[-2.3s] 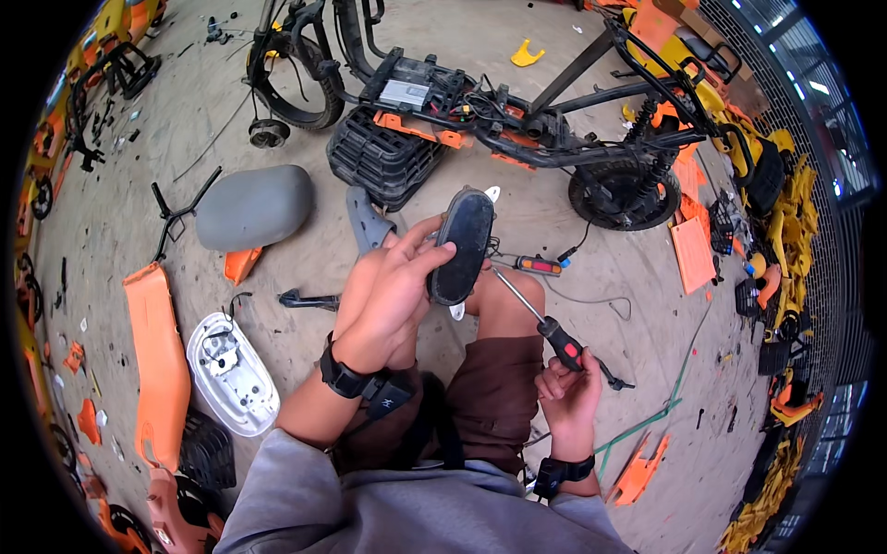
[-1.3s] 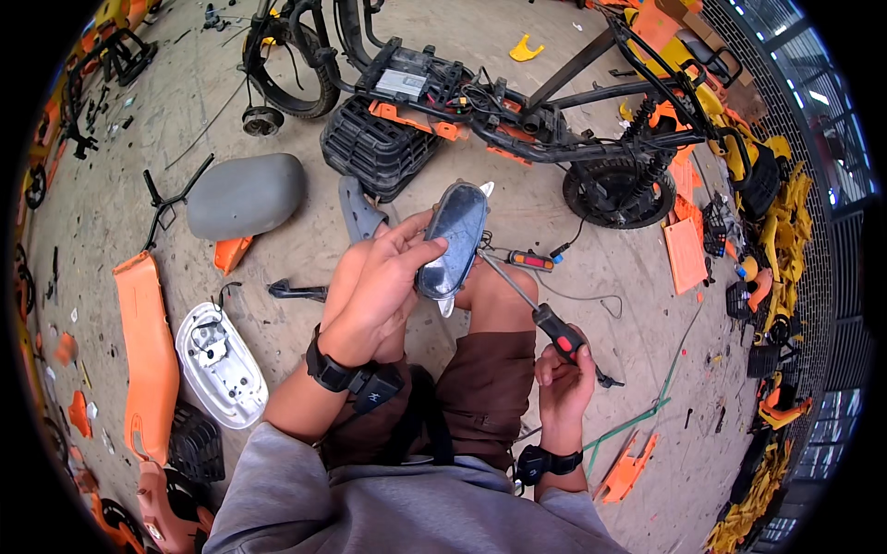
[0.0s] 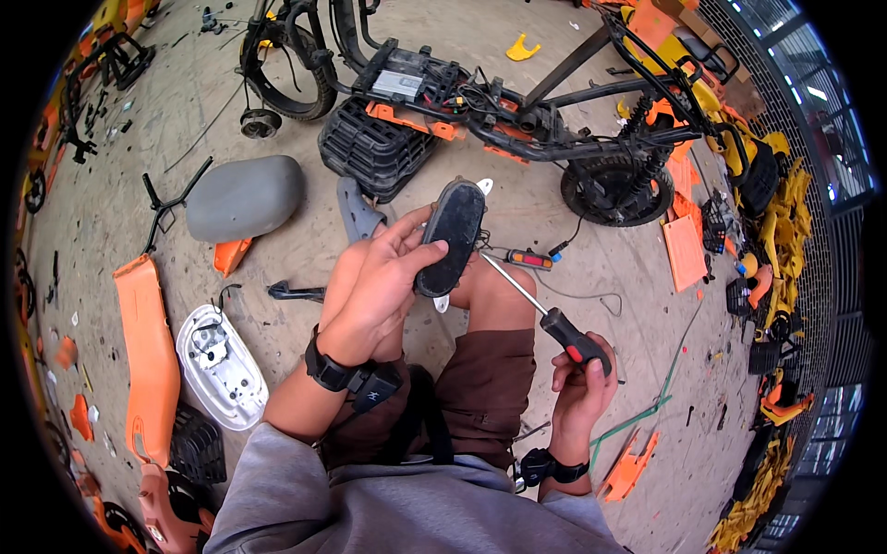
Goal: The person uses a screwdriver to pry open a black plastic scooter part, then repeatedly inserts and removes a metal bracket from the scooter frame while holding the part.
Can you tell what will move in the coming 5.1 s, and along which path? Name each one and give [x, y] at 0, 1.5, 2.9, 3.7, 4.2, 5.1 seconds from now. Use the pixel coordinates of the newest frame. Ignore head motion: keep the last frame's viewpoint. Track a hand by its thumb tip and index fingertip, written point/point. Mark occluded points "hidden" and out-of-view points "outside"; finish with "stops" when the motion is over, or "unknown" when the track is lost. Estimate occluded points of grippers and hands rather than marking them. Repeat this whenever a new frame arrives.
black oval scooter display unit: [450, 238] [463, 237] [466, 167] [556, 210] [599, 250] [557, 230]
black and red screwdriver: [557, 325] [553, 312] [596, 89] [649, 186] [712, 301] [647, 212]
left hand: [443, 246]/[446, 212] [460, 260]/[458, 214] [452, 154]/[477, 150] [557, 194]/[559, 187] [610, 231]/[617, 229] [568, 215]/[566, 215]
right hand: [598, 359]/[588, 334] [586, 347]/[622, 315] [603, 73]/[613, 15] [680, 172]/[692, 158] [727, 314]/[751, 287] [676, 199]/[692, 180]

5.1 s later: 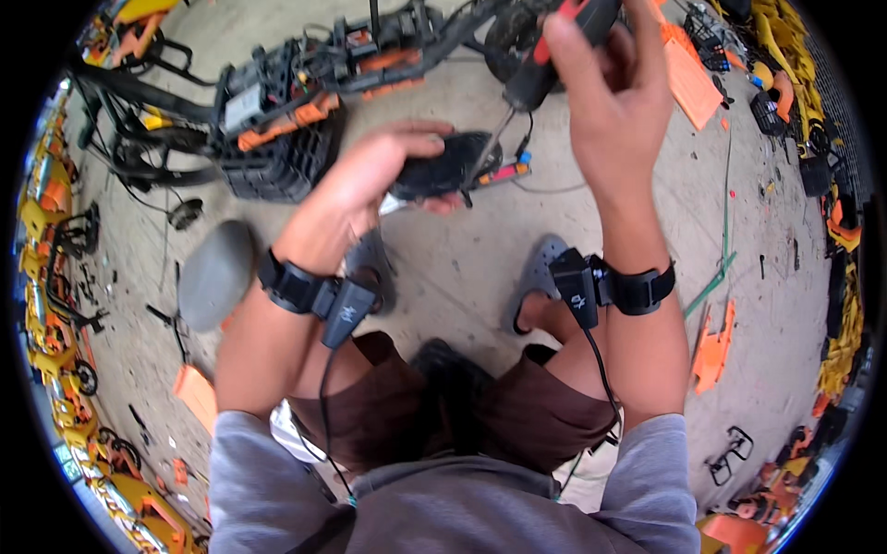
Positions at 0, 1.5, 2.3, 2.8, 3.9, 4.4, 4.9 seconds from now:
black oval scooter display unit: [443, 165] [426, 153] [404, 149] [400, 144] [407, 142] [403, 131] [401, 124]
black and red screwdriver: [532, 78] [512, 96] [478, 99] [479, 89] [479, 88] [480, 85] [488, 78]
left hand: [440, 140]/[454, 134] [422, 129]/[433, 123] [393, 129]/[402, 118] [388, 125]/[399, 114] [391, 129]/[397, 117] [390, 120]/[389, 109] [385, 113]/[384, 107]
right hand: [568, 27]/outside [605, 26]/outside [540, 47]/outside [534, 21]/outside [546, 46]/[563, 12] [539, 49]/[557, 18] [543, 50]/[565, 11]

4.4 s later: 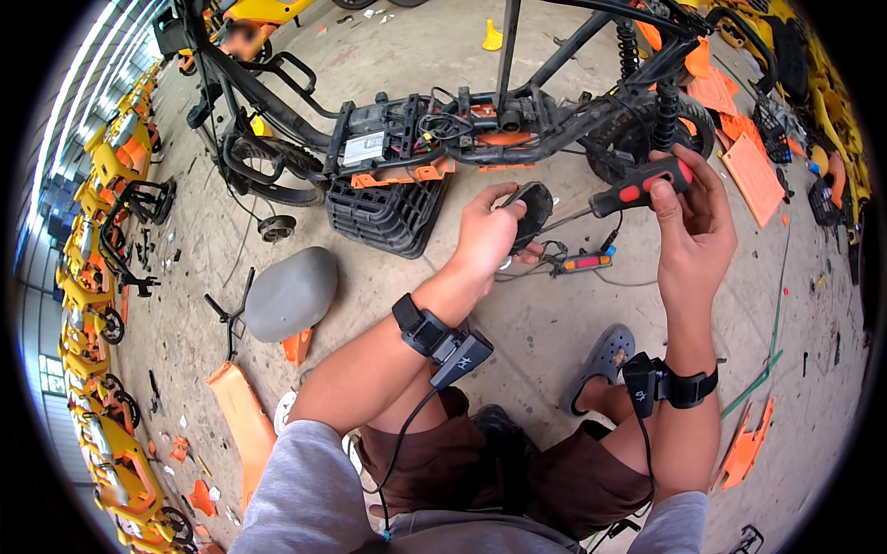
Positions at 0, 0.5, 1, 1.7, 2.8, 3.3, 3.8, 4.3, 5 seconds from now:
black oval scooter display unit: [528, 216] [527, 209] [524, 200] [523, 201] [518, 178] [543, 168] [540, 172] [537, 172] [516, 175]
black and red screwdriver: [614, 199] [618, 193] [619, 191] [617, 193] [610, 244] [644, 323] [630, 327] [629, 323] [640, 225]
left hand: [522, 205]/[517, 193] [518, 197]/[513, 189] [518, 192]/[510, 180] [518, 191]/[513, 179] [523, 180]/[504, 158] [548, 178]/[531, 151] [548, 181]/[530, 156] [543, 183]/[527, 157] [518, 178]/[502, 156]
right hand: [662, 179]/[675, 151] [664, 179]/[680, 143] [662, 180]/[682, 151] [655, 182]/[676, 156] [609, 238]/[623, 221] [646, 320]/[658, 329] [634, 329]/[634, 336] [636, 324]/[634, 334] [658, 230]/[663, 227]

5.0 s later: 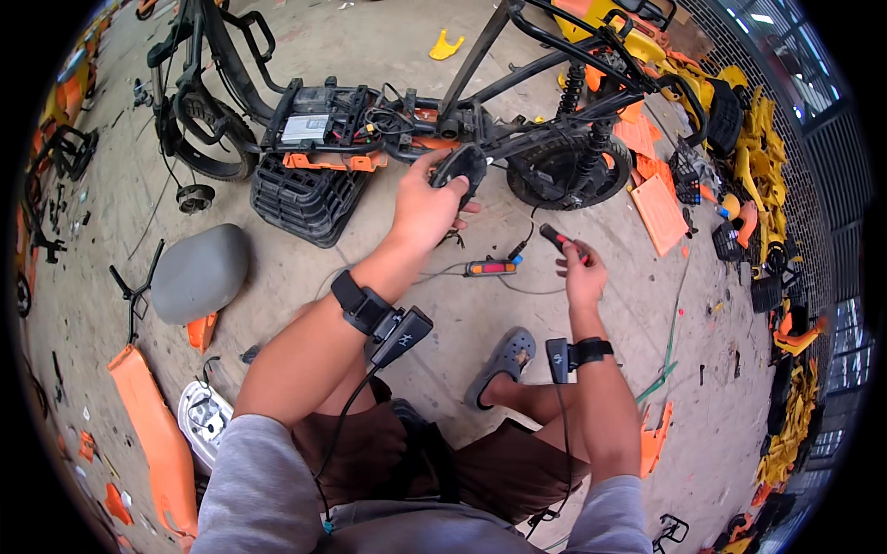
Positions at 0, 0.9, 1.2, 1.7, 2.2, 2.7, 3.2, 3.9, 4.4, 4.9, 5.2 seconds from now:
black and red screwdriver: [553, 237] [584, 227] [581, 230] [578, 232] [577, 232] [575, 233] [572, 235] [565, 236] stops
left hand: [465, 179]/[449, 158] [444, 172]/[439, 155] stops
right hand: [569, 242]/[573, 241] [615, 263]/[629, 243] [606, 271]/[628, 248] [600, 279]/[626, 253] [596, 279]/[623, 256] [595, 281]/[619, 258] [591, 284]/[613, 262] [586, 287]/[600, 265] stops

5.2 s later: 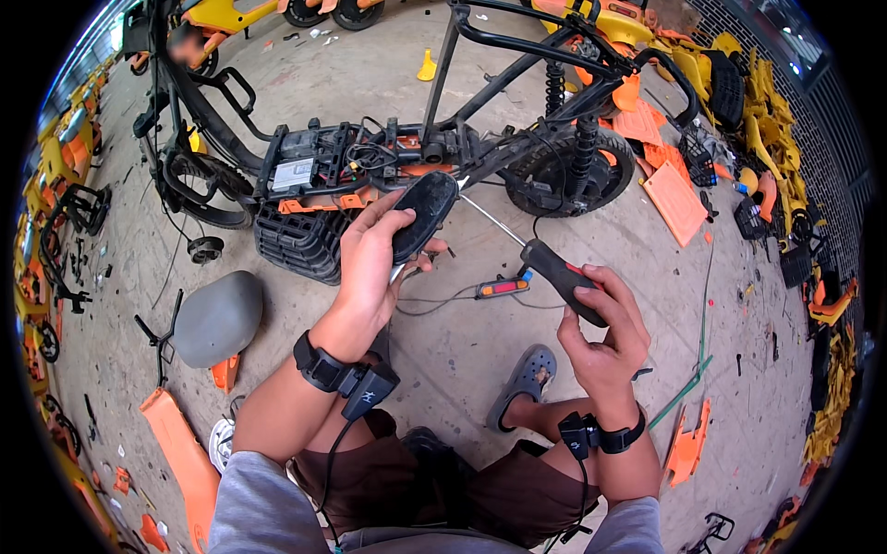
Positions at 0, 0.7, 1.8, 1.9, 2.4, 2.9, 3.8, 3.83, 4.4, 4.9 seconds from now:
black oval scooter display unit: [421, 219] [425, 216] [448, 234] [449, 238] [451, 248] stops
black and red screwdriver: [541, 258] [546, 260] [574, 260] [572, 258] [575, 249] [576, 247] [567, 247] stops
left hand: [407, 212]/[405, 194] [417, 216]/[409, 187] [445, 239]/[444, 207] [446, 241]/[445, 211] [447, 247]/[447, 223] [449, 246]/[452, 227] [446, 248]/[447, 228] stops
right hand: [572, 310]/[582, 289] [578, 312]/[593, 283] [603, 287]/[658, 251] [605, 282]/[652, 244] [630, 266]/[666, 226] [638, 263]/[668, 227] [627, 259]/[654, 234] [627, 259]/[654, 235] [618, 261]/[648, 236] [618, 264]/[650, 242]

